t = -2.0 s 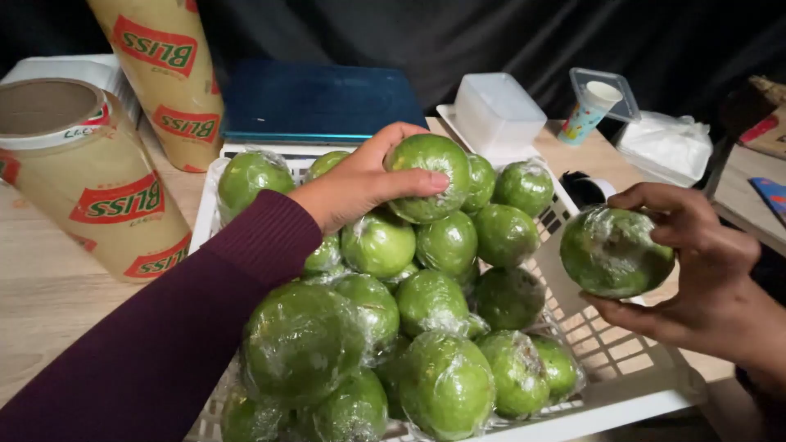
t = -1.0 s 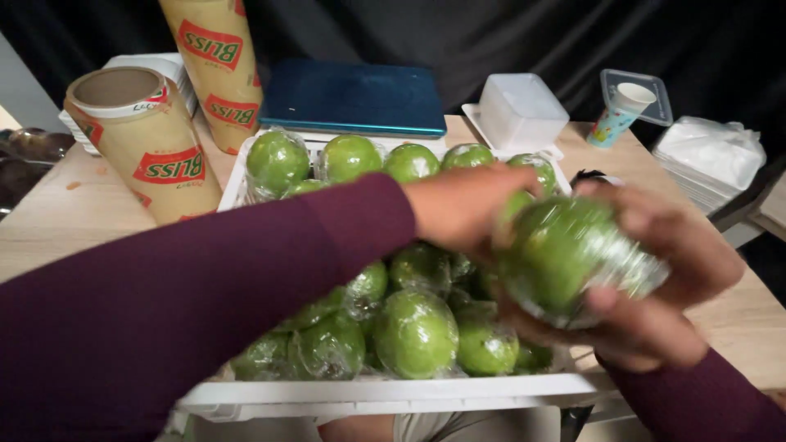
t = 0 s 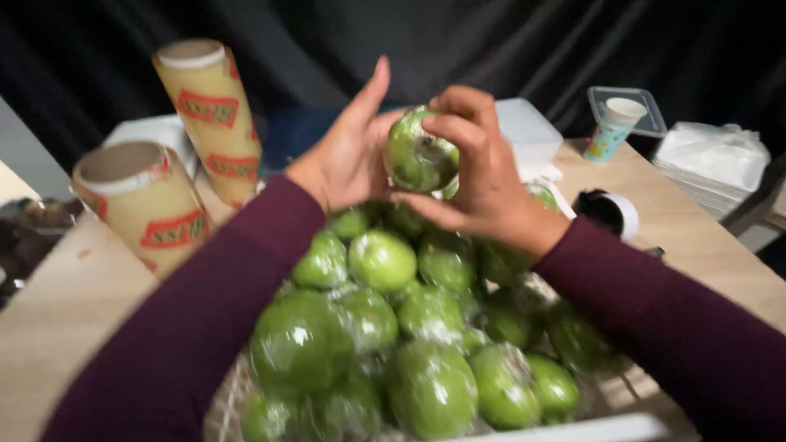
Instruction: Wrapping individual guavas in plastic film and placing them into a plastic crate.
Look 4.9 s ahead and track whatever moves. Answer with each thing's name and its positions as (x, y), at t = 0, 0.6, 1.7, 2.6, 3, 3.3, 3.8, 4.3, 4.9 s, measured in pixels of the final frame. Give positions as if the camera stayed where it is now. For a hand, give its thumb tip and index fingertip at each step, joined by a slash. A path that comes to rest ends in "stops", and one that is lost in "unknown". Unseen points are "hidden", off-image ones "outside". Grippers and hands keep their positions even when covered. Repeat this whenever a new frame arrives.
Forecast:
round film-wrapped green guava: (421, 152) (428, 170) (426, 173) stops
left hand: (382, 65)/(438, 127) (417, 162)/(434, 178) (421, 170)/(421, 191) (420, 172)/(440, 182) (418, 172)/(438, 181) (418, 173)/(438, 182) (419, 173)/(439, 180) (422, 172)/(441, 179) (416, 163)/(441, 188)
right hand: (395, 195)/(431, 120) (411, 197)/(447, 124) (411, 198)/(434, 140) (407, 204)/(432, 141) (407, 204)/(434, 141) (406, 206)/(434, 141) (406, 205)/(432, 141) (407, 204)/(433, 142) (541, 107)/(559, 101)

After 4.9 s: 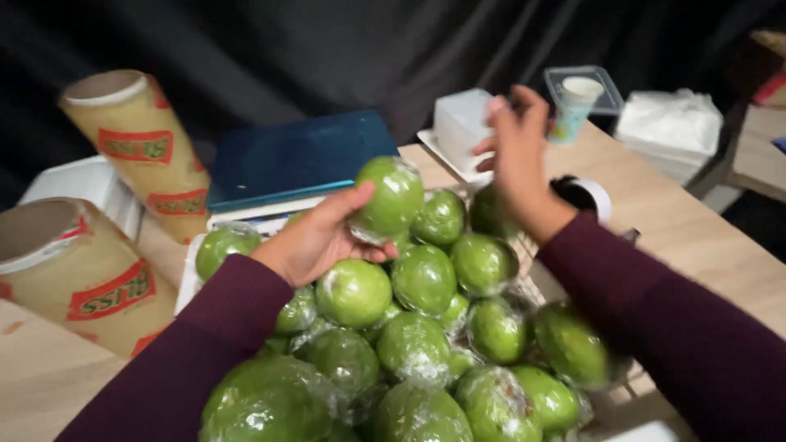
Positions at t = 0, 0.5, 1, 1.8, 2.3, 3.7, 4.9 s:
round film-wrapped green guava: (386, 198) (388, 203) (363, 177) (376, 197) (374, 209) (368, 199) (364, 200)
left hand: (372, 184)/(404, 203) (378, 188)/(405, 204) (388, 218)/(344, 137) (400, 239)/(362, 144) (398, 255)/(383, 175) (388, 245)/(364, 171) (387, 245)/(360, 173)
right hand: (498, 102)/(516, 92) (564, 140)/(563, 142) (392, 219)/(391, 140) (384, 233)/(386, 168) (399, 189)/(390, 183) (458, 150)/(456, 151) (412, 180)/(412, 180)

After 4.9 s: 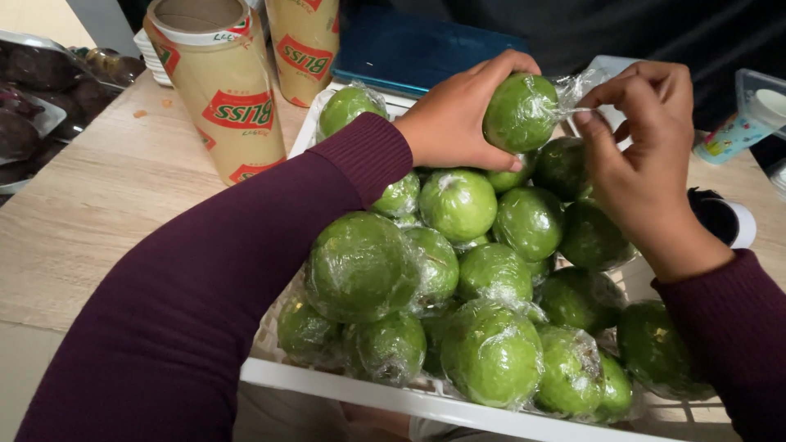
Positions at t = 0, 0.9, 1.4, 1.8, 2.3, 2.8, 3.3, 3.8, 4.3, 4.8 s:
round film-wrapped green guava: (521, 113) (522, 117) (519, 118) (517, 123) (519, 121) (525, 129) (526, 125) (577, 186) (551, 81) (574, 129)
left hand: (518, 170)/(534, 81) (529, 162)/(548, 82) (530, 171)/(531, 89) (526, 177)/(538, 89) (530, 177)/(536, 93) (527, 187)/(547, 99) (535, 182)/(548, 93) (669, 123)/(645, 149) outside/(586, 21) (563, 59)/(542, 96)
right hand: (585, 111)/(587, 110) (591, 104)/(602, 112) (596, 117)/(613, 90) (620, 100)/(613, 103) (648, 88)/(668, 87) (618, 96)/(668, 55) (559, 116)/(567, 118) (609, 85)/(600, 90) (581, 121)/(616, 46) (605, 149)/(578, 82)

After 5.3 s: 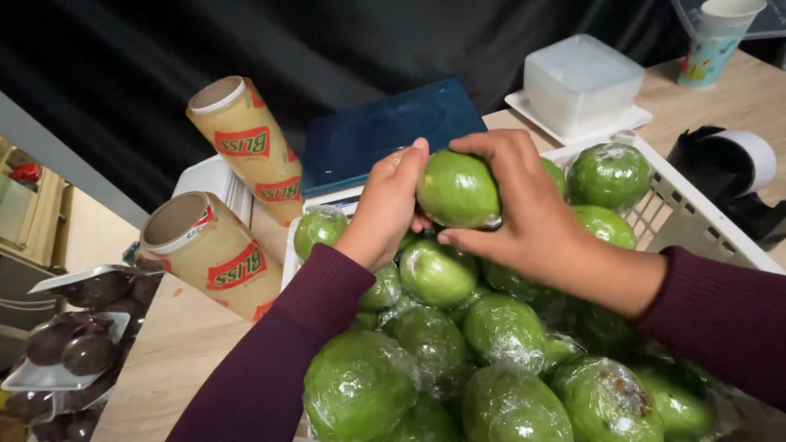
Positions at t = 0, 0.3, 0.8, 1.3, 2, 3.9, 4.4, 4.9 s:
round film-wrapped green guava: (459, 189) (494, 152) (491, 177) (492, 174) (488, 182) (452, 201) stops
left hand: (424, 143)/(428, 174) (442, 156)/(441, 181) (476, 194)/(429, 191) (461, 177)/(448, 183) (485, 226)/(454, 142) (470, 240)/(446, 157) stops
right hand: (440, 239)/(457, 149) (506, 142)/(507, 123) (493, 131)/(467, 168) (499, 129)/(485, 153) (498, 134)/(466, 169) outside outside outside

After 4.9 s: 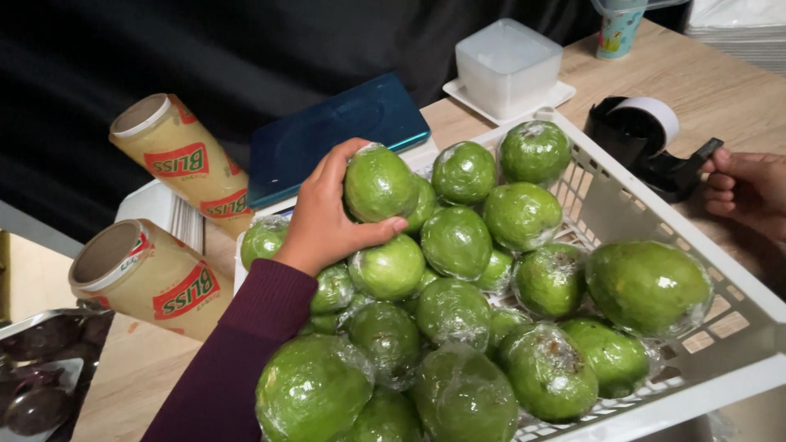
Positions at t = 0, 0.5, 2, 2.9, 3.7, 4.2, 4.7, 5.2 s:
round film-wrapped green guava: (379, 185) (378, 186) (357, 153) (375, 170) (371, 151) (378, 157) (389, 170) (368, 170)
left hand: (402, 222)/(369, 148) (399, 220)/(367, 149) (369, 149)/(364, 119) (352, 147)/(381, 130) (390, 165)/(356, 117) (396, 183)/(366, 123) (416, 225)/(355, 105) (404, 210)/(371, 124)
right hand: (714, 153)/(706, 170) (706, 175)/(705, 190) (393, 181)/(376, 136) (399, 170)/(390, 128) (405, 167)/(404, 126) (401, 171)/(414, 116) (398, 206)/(396, 156) (387, 195)/(370, 143)

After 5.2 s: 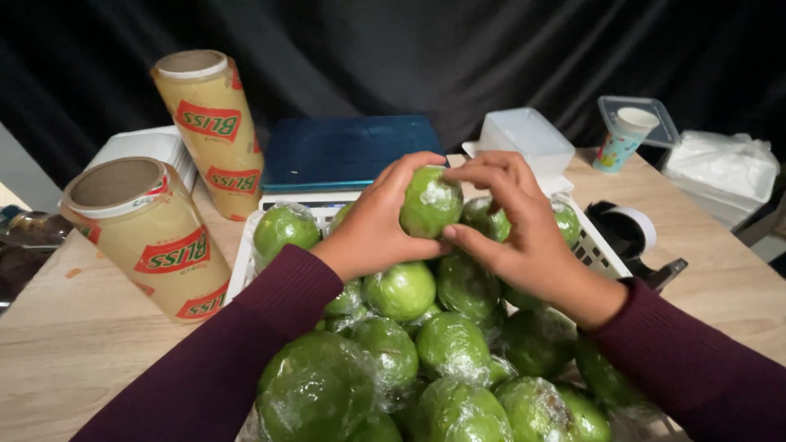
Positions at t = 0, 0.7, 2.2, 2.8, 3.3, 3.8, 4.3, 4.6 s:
round film-wrapped green guava: (431, 203) (433, 221) (433, 197) (431, 203) (433, 209) stops
left hand: (448, 249)/(444, 163) (450, 268)/(453, 185) (431, 221)/(443, 160) (441, 236)/(432, 168) (450, 258)/(435, 226) (444, 248)/(428, 184) (437, 249)/(434, 184) (439, 248)/(442, 182)
right hand: (446, 231)/(446, 181) (458, 207)/(464, 213) (473, 205)/(471, 209) (491, 192)/(496, 187) unknown

